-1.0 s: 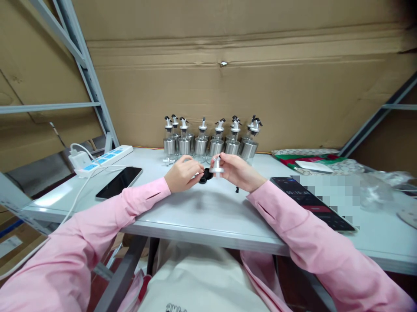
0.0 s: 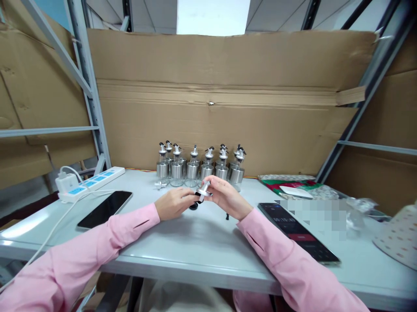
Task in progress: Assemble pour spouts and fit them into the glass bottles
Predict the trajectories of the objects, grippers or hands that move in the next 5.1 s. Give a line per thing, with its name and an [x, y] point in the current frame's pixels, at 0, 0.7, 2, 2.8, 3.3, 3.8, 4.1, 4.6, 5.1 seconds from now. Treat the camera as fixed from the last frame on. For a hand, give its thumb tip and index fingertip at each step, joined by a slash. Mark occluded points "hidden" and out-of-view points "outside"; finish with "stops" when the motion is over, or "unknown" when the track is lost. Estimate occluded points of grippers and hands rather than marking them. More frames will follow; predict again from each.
left hand: [192, 201]/[198, 200] [191, 202]/[194, 200] [190, 199]/[195, 197] [192, 206]/[201, 193] [191, 202]/[201, 191] [192, 202]/[201, 192] [192, 202]/[201, 190] [193, 205]/[201, 192] [192, 204]/[200, 195]
right hand: [211, 180]/[206, 183] [212, 179]/[208, 178] [209, 182]/[206, 182] [205, 186]/[201, 187] stops

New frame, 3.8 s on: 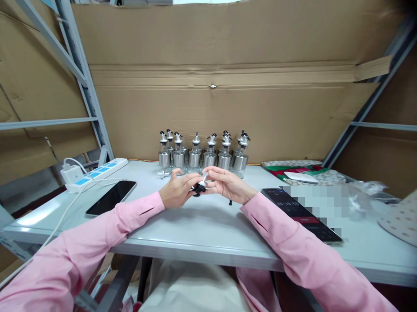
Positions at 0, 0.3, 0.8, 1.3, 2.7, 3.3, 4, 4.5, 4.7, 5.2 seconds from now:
silver pour spout: [203, 181] [203, 181] [203, 182] [203, 183] [197, 173] [197, 176] [194, 178] [195, 178] [195, 179] [197, 174]
black spout stopper: [200, 187] [200, 186] [200, 187] [199, 188] [197, 177] [200, 177] stops
left hand: [195, 189]/[203, 178] [195, 189]/[204, 177] [196, 192]/[203, 179] [195, 191]/[203, 181] [197, 181]/[193, 173] [196, 183]/[198, 172] [195, 179]/[193, 175] [196, 176]/[193, 182] [196, 174]/[191, 184] [197, 181]/[194, 168]
right hand: [209, 173]/[205, 173] [209, 172]/[206, 172] [208, 173]/[204, 173] [208, 175]/[205, 176] [201, 182]/[204, 175] stops

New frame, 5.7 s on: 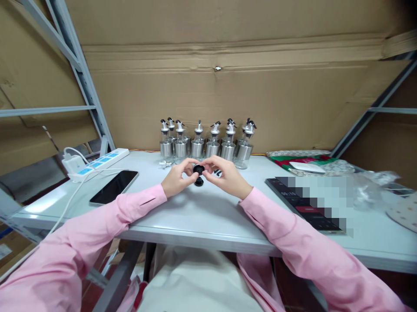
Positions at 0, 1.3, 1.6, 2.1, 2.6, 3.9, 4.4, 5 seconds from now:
black spout stopper: [199, 170] [199, 175] [200, 176] [200, 177] [202, 170] [197, 176] [198, 177] [198, 180]
black spout lever cap: hidden hidden hidden hidden hidden hidden [230, 177] [207, 161]
left hand: [198, 175]/[199, 165] [197, 181]/[190, 183] [196, 183]/[190, 184] [195, 182]/[190, 184] [197, 174]/[195, 173] [192, 178]/[204, 174] stops
right hand: [205, 173]/[200, 167] [205, 182]/[199, 173] [206, 183]/[202, 176] [205, 184]/[203, 178] [204, 179]/[202, 167] [228, 173]/[220, 171] [236, 178]/[231, 178] [210, 164]/[212, 164]

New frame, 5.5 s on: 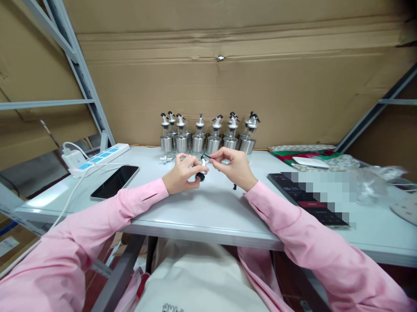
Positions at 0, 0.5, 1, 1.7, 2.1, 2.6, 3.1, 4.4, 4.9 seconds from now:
silver pour spout: [203, 164] [204, 164] [203, 171] [203, 172] [205, 170] [203, 167] [203, 165] [202, 174] [202, 173]
black spout lever cap: [207, 156] [205, 156] [207, 162] [207, 162] [207, 159] [206, 159] [207, 156] [206, 165] [205, 165]
left hand: [196, 176]/[207, 171] [196, 174]/[205, 167] [196, 182]/[201, 177] [196, 180]/[202, 177] [199, 179]/[204, 175] [199, 177]/[202, 173] [197, 175]/[202, 170] [193, 183]/[197, 178] [193, 183]/[196, 179]
right hand: [211, 161]/[211, 161] [207, 163]/[210, 162] [210, 168]/[207, 166] [207, 167]/[204, 169] [208, 164]/[203, 164] [208, 164]/[205, 166] [210, 159]/[205, 156] [209, 171]/[202, 170] [206, 172]/[202, 171]

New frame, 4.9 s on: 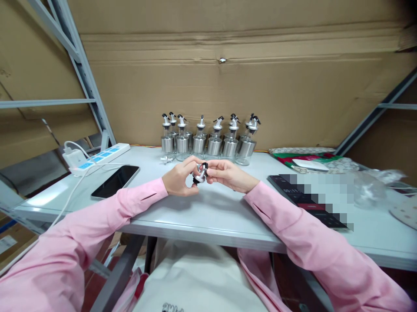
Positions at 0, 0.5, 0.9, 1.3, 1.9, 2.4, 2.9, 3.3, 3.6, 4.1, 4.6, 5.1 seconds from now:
silver pour spout: [202, 174] [214, 159] hidden hidden hidden hidden [224, 133] [215, 147] [214, 154] [222, 150] [221, 118] [215, 124]
black spout stopper: [197, 180] [214, 167] hidden hidden hidden hidden [219, 143] [212, 155] [212, 161] [220, 159] [220, 124] [215, 128]
black spout lever cap: [205, 166] [215, 147] hidden hidden hidden hidden hidden hidden hidden [222, 138] [220, 109] [218, 114]
steel-sleeved glass bottle: hidden hidden hidden hidden [223, 101] [213, 157] [210, 185] [209, 186] [209, 187] [215, 184] [215, 145] [212, 145]
left hand: [193, 184]/[196, 179] [198, 176]/[207, 164] [198, 178]/[205, 174] [199, 188]/[203, 179] [197, 183]/[200, 179] [208, 180]/[201, 153] [220, 196]/[211, 174] [220, 196]/[212, 174] [220, 196]/[214, 172] [218, 189]/[215, 163] [193, 172]/[194, 163] [194, 184]/[194, 163]
right hand: [207, 173]/[202, 171] [215, 151]/[213, 156] [223, 97]/[227, 110] [222, 123]/[221, 118] [232, 80]/[232, 78] [225, 128]/[226, 132] [219, 106]/[209, 126] [206, 135]/[198, 137] [207, 144]/[205, 150] [212, 165]/[209, 136] [217, 129]/[215, 111] [216, 132]/[210, 121]

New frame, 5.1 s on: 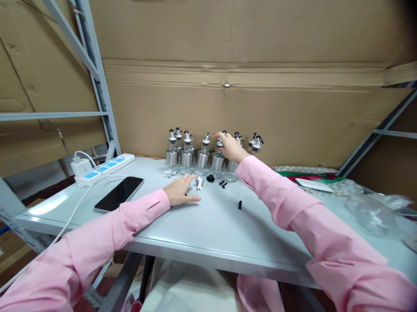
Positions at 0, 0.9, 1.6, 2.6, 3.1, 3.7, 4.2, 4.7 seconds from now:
black spout stopper: [210, 179] [208, 191] [206, 200] [204, 195] hidden hidden hidden hidden
silver pour spout: [199, 183] [199, 183] [199, 183] [216, 194] stops
left hand: [199, 200]/[199, 178] [194, 187]/[194, 178] [200, 187]/[201, 182] [212, 202]/[215, 188] [216, 210]/[217, 202] stops
right hand: [221, 149]/[216, 138] [207, 195]/[206, 190] [222, 179]/[221, 180] [222, 192]/[217, 189] [228, 193]/[223, 189] [241, 206]/[237, 203] [232, 198]/[232, 195] [225, 190]/[226, 189]

